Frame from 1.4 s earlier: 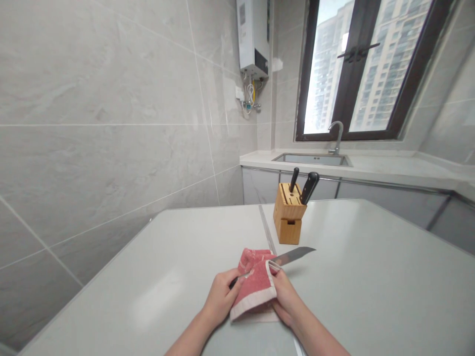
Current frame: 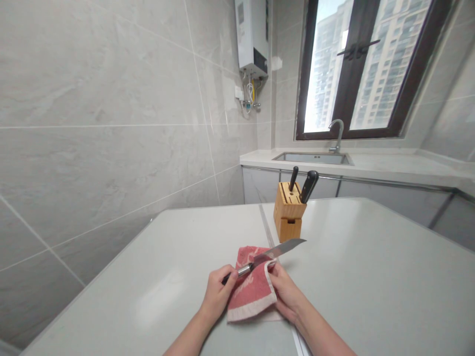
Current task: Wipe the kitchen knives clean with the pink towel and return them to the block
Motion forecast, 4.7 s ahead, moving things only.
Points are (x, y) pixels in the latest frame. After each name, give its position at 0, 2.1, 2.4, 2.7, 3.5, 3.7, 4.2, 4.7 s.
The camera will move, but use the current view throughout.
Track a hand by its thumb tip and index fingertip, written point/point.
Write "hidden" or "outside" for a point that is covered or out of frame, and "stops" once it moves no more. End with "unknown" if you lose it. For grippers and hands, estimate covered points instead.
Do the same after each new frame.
kitchen knife with black handle: (264, 258) (250, 256) (250, 256) (245, 243) (277, 259) (276, 258) (271, 259) (261, 252)
pink towel: (253, 285) (278, 273) (279, 273) (278, 271) (252, 285) stops
left hand: (237, 270)/(236, 286) (225, 260)/(224, 272) (225, 260)/(222, 272) (221, 255)/(221, 270) (243, 272)/(243, 285) (245, 275)/(246, 290) (248, 280)/(256, 281) (242, 273)/(242, 287)
right hand: (259, 271)/(256, 259) (292, 238)/(275, 244) (291, 238)/(272, 243) (292, 244)/(287, 247) (260, 266)/(257, 264) (260, 266)/(257, 263) (257, 266)/(253, 262) (259, 264)/(253, 256)

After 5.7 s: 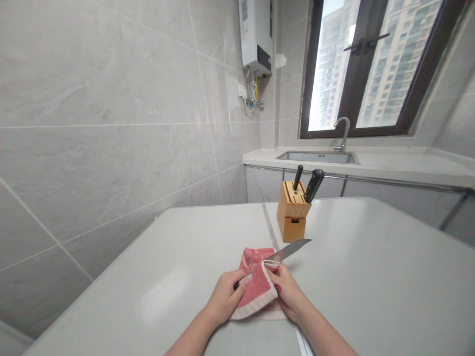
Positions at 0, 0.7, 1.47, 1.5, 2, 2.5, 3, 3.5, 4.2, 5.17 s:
kitchen knife with black handle: (274, 258) (273, 257) (263, 251) (260, 249) (250, 245) (259, 249) (276, 258) (275, 257) (252, 245) (250, 244)
left hand: (251, 279)/(257, 283) (249, 276)/(254, 283) (244, 271)/(243, 286) (243, 270)/(242, 285) (238, 266)/(236, 281) (243, 271)/(242, 286) (250, 278)/(254, 284) (249, 276)/(253, 285) (238, 266)/(238, 282) (237, 265)/(237, 281)

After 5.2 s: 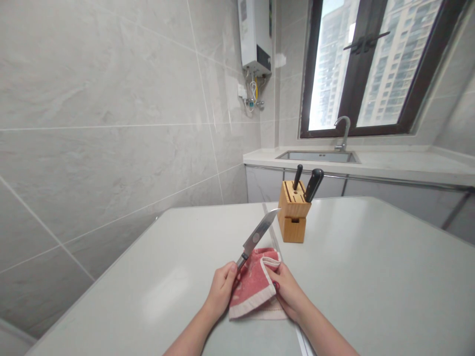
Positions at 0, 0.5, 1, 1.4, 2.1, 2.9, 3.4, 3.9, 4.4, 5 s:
kitchen knife with black handle: (250, 244) (251, 244) (264, 251) (276, 255) (264, 262) (262, 260) (262, 259) (257, 254) (255, 247) (272, 256)
pink towel: (254, 284) (254, 284) (256, 284) (256, 283) (273, 275) (284, 270) (286, 270) (277, 274) (267, 278) (255, 283)
left hand: (236, 264)/(237, 280) (236, 265)/(238, 281) (244, 272)/(242, 288) (247, 276)/(247, 290) (244, 272)/(239, 288) (242, 269)/(235, 286) (241, 269)/(234, 286) (238, 266)/(232, 283) (237, 264)/(236, 281) (246, 273)/(245, 287)
right hand: (262, 264)/(257, 258) (262, 264)/(256, 258) (262, 262)/(256, 254) (262, 264)/(259, 258) (284, 251)/(286, 247) (299, 242)/(297, 245) (300, 241)/(299, 245) unknown

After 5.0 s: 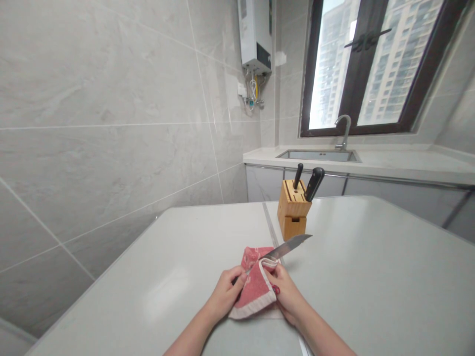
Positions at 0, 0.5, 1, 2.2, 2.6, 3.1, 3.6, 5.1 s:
kitchen knife with black handle: (272, 256) (275, 255) (276, 253) (281, 252) (261, 262) (261, 262) (260, 258) (260, 252)
pink towel: (255, 283) (255, 283) (256, 283) (261, 281) (267, 278) (276, 274) (282, 271) (256, 282)
left hand: (247, 273)/(245, 287) (248, 274)/(248, 287) (246, 272)/(244, 287) (246, 273)/(246, 286) (244, 271)/(242, 287) (238, 265)/(232, 282) (235, 262)/(231, 278) (236, 260)/(243, 279)
right hand: (259, 265)/(255, 261) (261, 263)/(258, 259) (265, 260)/(261, 258) (267, 258)/(262, 254) (274, 258)/(274, 250) (284, 251)/(288, 251) (295, 246)/(296, 247) (264, 261)/(258, 251)

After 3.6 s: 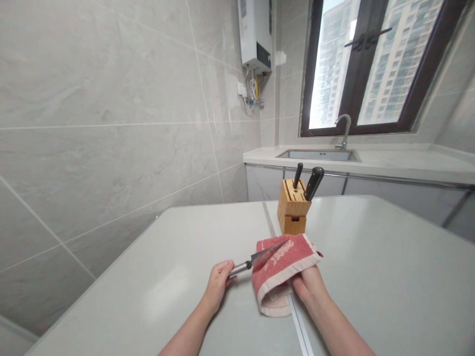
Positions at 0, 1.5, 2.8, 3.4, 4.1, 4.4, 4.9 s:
kitchen knife with black handle: (260, 257) (260, 251) (278, 249) (272, 248) (270, 247) (274, 248) (277, 248)
pink towel: (281, 269) (256, 280) (261, 280) stops
left hand: (235, 260)/(231, 276) (236, 259)/(243, 278) (251, 277)/(252, 290) (243, 267)/(240, 282) (242, 266)/(241, 282) (248, 272)/(248, 284) (243, 268)/(242, 282)
right hand: (295, 244)/(295, 245) (264, 260)/(258, 249) (268, 260)/(265, 251) (266, 256)/(261, 249) stops

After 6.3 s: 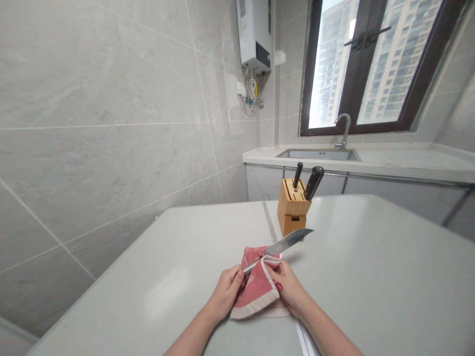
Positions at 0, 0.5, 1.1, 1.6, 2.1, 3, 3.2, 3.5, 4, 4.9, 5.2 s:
left hand: (245, 269)/(243, 285) (243, 268)/(245, 282) (249, 276)/(245, 289) (252, 281)/(246, 290) (249, 284)/(244, 292) (248, 275)/(247, 288) (246, 272)/(244, 288) (245, 269)/(243, 288) (246, 272)/(240, 290) (252, 285)/(245, 282) (247, 271)/(246, 283)
right hand: (263, 262)/(261, 259) (265, 259)/(262, 255) (267, 257)/(263, 252) (262, 265)/(260, 258) (259, 271)/(257, 263) (261, 266)/(257, 261) (261, 267)/(258, 262) (259, 270)/(256, 265) (259, 272)/(257, 265) (260, 268)/(258, 266) (261, 266)/(256, 268)

